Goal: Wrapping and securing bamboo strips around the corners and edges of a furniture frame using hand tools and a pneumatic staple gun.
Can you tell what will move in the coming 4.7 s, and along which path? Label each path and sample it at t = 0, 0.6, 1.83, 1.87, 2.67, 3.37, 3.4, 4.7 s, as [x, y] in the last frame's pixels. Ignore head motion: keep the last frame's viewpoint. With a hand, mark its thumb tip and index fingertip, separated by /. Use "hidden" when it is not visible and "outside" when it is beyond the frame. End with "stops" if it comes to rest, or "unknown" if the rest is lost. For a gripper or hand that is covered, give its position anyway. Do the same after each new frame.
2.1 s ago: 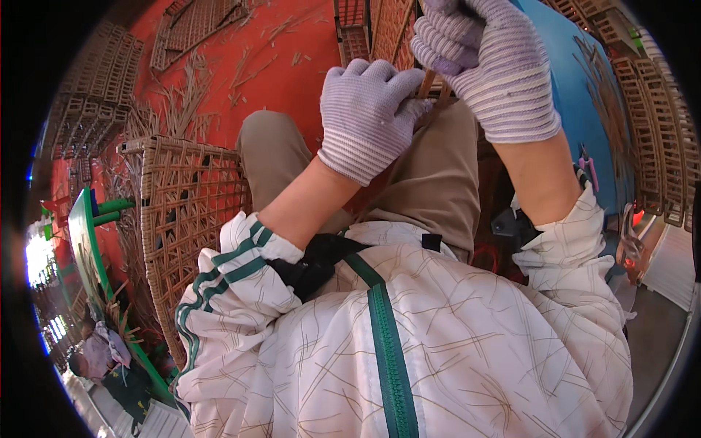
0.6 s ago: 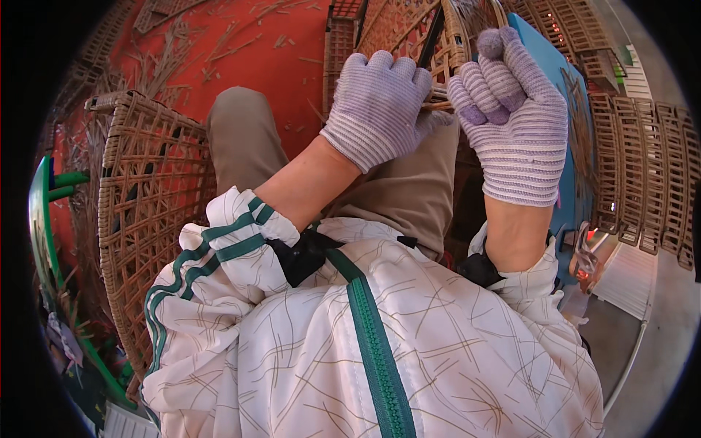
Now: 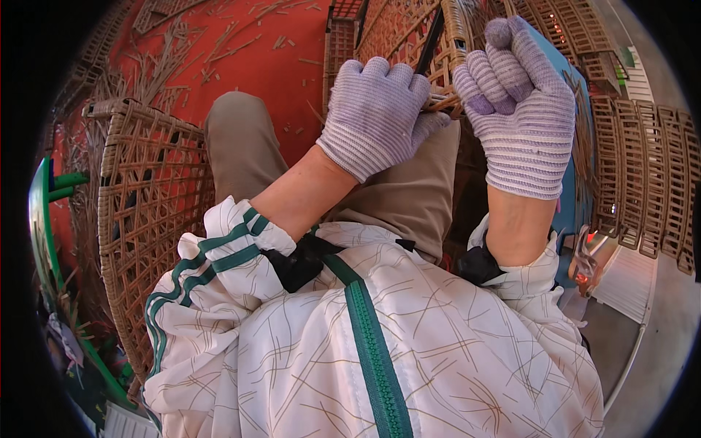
woven wicker furniture frame: [407, 42] [408, 42] [421, 83] [422, 80] [429, 78] [428, 64] stops
tan bamboo strip: [447, 104] [437, 84] [465, 45] [463, 42] [481, 108] [520, 169] [521, 163] hidden
left hand: [440, 120]/[414, 94] [440, 115]/[420, 88] [423, 96]/[415, 72] [422, 96]/[414, 71] [418, 94]/[405, 72] [421, 101]/[413, 80] [421, 100]/[414, 80] [424, 90]/[415, 73]
right hand: [523, 30]/[496, 34] [428, 1]/[425, 12] [490, 59]/[490, 52] [479, 75]/[481, 63] [499, 91]/[500, 80] [455, 139]/[445, 113] [451, 140]/[443, 110] [419, 100]/[414, 92]

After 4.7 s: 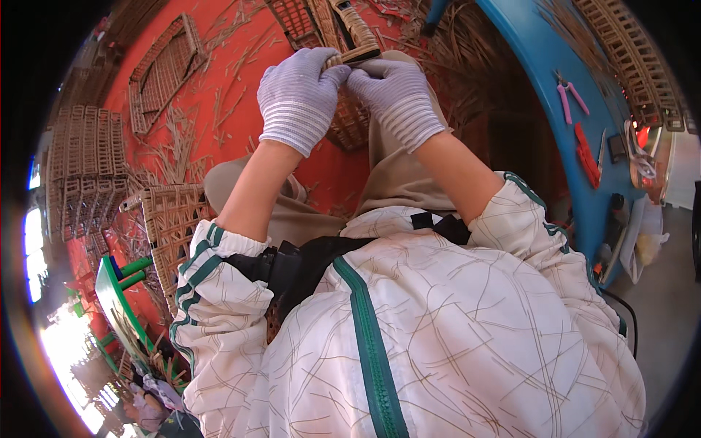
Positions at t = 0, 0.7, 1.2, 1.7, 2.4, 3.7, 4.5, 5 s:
woven wicker furniture frame: [332, 44] [317, 36] [316, 37] [313, 34] stops
tan bamboo strip: hidden [367, 64] [405, 134] [370, 70] [369, 81] [372, 9] [343, 31] [352, 22]
right hand: [349, 75]/[349, 71] [355, 73]/[356, 79] [365, 67]/[366, 75] [374, 72]/[377, 76] [373, 80]/[379, 90] [380, 26]/[360, 57] outside/[313, 3] outside

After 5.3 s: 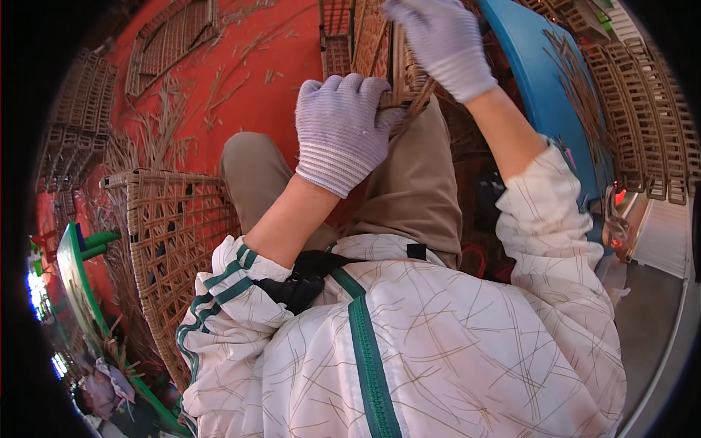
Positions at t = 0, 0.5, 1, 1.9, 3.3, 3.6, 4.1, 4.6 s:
woven wicker furniture frame: [372, 49] [375, 55] [385, 69] [385, 81] [385, 86] [377, 92] [377, 81] [376, 62]
tan bamboo strip: [416, 99] [401, 112] [399, 112] [467, 130] hidden [390, 133] [399, 200] [400, 198]
left hand: [391, 110]/[382, 90] [390, 105]/[387, 84] [389, 108]/[386, 85] [395, 109]/[391, 86] [396, 110]/[390, 82] [395, 106]/[390, 82] [395, 100]/[392, 83] [396, 93]/[389, 80]
right hand: [392, 10]/[395, 14] [364, 28]/[374, 29] [410, 134]/[406, 119] [394, 142]/[397, 132] [395, 130]/[402, 117] [391, 148]/[395, 119] [389, 117]/[384, 119] [387, 110]/[390, 114]

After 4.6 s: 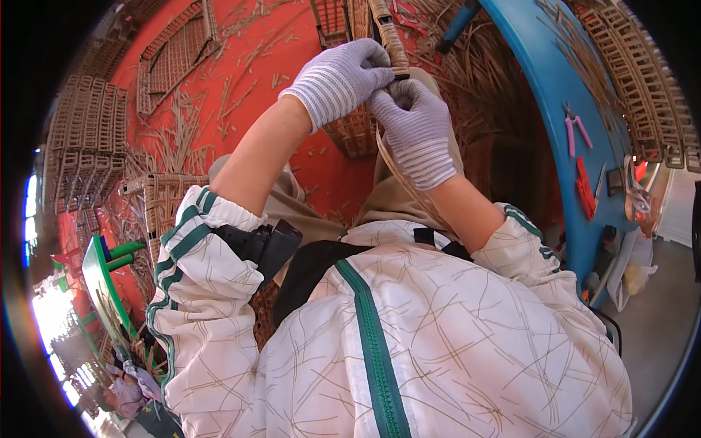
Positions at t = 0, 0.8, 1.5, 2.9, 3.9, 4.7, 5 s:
woven wicker furniture frame: [359, 49] [355, 39] [352, 52] [373, 52] [363, 60] [362, 67] [359, 65]
tan bamboo strip: [399, 175] [410, 167] [451, 147] [464, 119] [428, 178] [457, 153] [465, 125]
left hand: [383, 75]/[376, 64] [387, 77]/[381, 66] [351, 57]/[355, 65] [386, 87]/[376, 72] [390, 87]/[376, 65] [387, 84]/[378, 67] [390, 76]/[383, 72]
right hand: [374, 91]/[379, 95] [403, 112]/[379, 102] [374, 33]/[372, 27] [402, 116]/[400, 98] [385, 106]/[391, 94] [385, 100]/[399, 91] [383, 99]/[400, 92]

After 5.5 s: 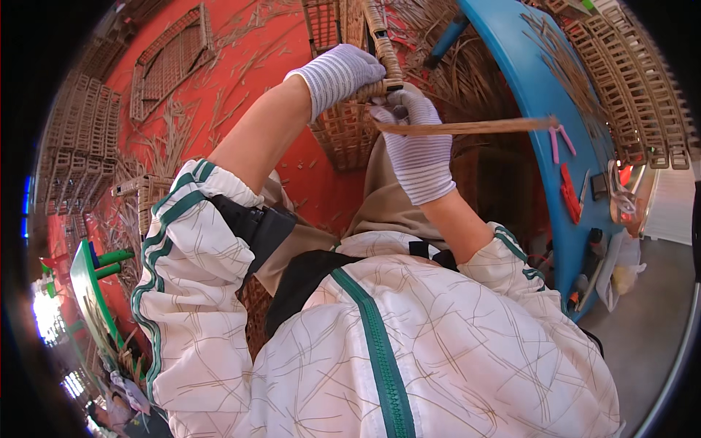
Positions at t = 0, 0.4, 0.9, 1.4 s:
woven wicker furniture frame: [348, 71] [351, 63] [344, 53] [347, 69]
tan bamboo strip: [455, 128] [461, 128] [446, 160] [462, 137]
left hand: [388, 73]/[384, 84] [387, 75]/[376, 76] [366, 73]/[372, 69] [363, 74]/[367, 70]
right hand: [375, 109]/[390, 101] [381, 102]/[391, 97] [379, 91]/[387, 93] [378, 96]/[387, 98]

